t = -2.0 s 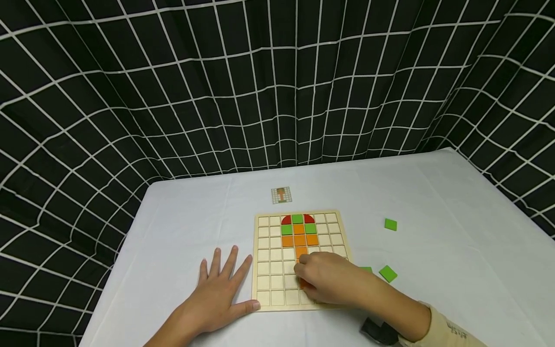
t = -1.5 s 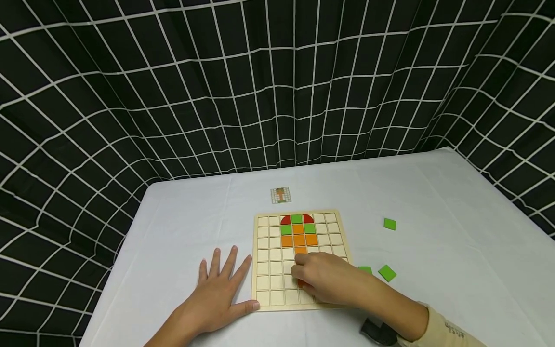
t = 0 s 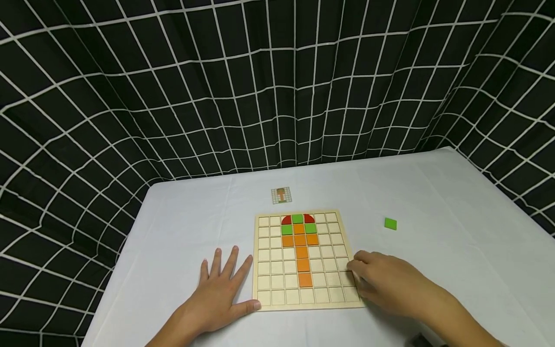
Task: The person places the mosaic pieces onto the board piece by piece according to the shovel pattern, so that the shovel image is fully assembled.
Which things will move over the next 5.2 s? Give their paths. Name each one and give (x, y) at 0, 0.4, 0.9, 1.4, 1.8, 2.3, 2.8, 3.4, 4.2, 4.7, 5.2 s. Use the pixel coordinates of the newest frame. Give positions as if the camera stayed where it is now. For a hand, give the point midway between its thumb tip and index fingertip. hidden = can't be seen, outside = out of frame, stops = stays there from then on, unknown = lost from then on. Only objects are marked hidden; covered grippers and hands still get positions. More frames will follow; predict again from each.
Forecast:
green square tile: (366, 271) (366, 271) (367, 273) (366, 272) (368, 274) (359, 281) (344, 295) (312, 301) (293, 298) stops
right hand: (361, 284) (388, 275) (378, 278) (376, 279) (380, 281) (374, 284) (358, 296) (330, 300) (309, 300) (296, 308) (298, 305)

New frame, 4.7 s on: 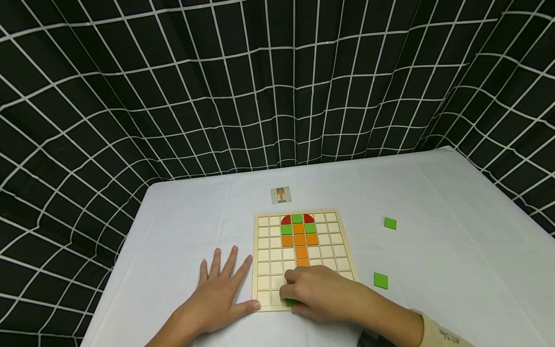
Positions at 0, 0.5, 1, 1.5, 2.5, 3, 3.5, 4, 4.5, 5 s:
green square tile: (381, 280) (381, 280) (381, 280) (377, 280) (372, 278) (367, 274) (365, 277) (368, 279) (352, 284) (325, 292)
right hand: (296, 308) (298, 306) (314, 315) (360, 301) (383, 279) (375, 277) (373, 277) (376, 277) (357, 283) (333, 289)

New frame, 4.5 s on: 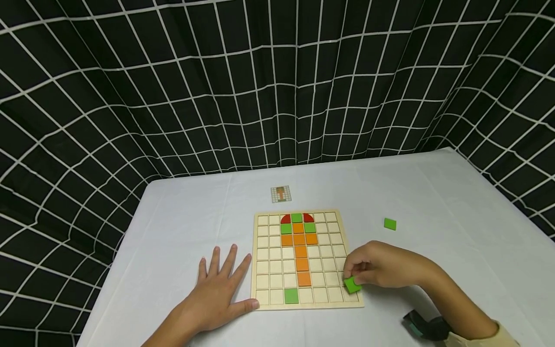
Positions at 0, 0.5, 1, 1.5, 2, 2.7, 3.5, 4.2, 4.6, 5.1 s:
green square tile: (352, 284) (325, 292) (312, 297) (309, 296) (306, 296) (303, 295) (302, 297) (306, 295) stops
right hand: (357, 283) (333, 289) (320, 295) (318, 297) (316, 298) (315, 308) (313, 312) (330, 278) (372, 225) (392, 228)

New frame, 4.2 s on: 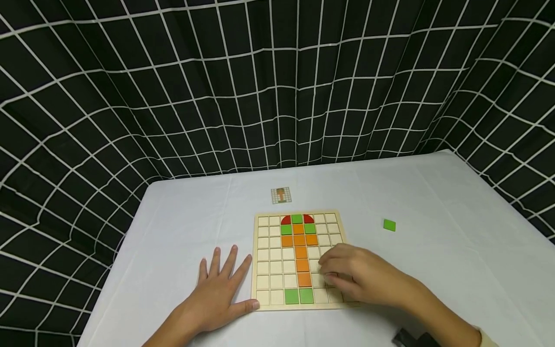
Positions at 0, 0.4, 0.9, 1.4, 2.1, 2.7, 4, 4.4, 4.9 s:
green square tile: (389, 225) (390, 225) (390, 226) (384, 229) (369, 242) (365, 249) (358, 252) (354, 254) (348, 262)
right hand: (330, 277) (371, 226) (392, 229) (387, 235) (373, 245) (367, 252) (360, 250) (360, 254) (354, 264)

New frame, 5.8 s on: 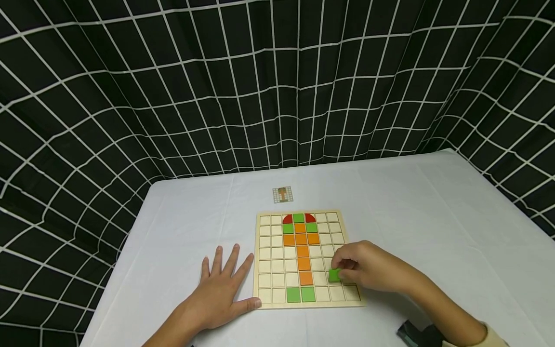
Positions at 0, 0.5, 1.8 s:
green square tile: (335, 276) (326, 285) (322, 294)
right hand: (342, 277) (333, 286) (332, 293)

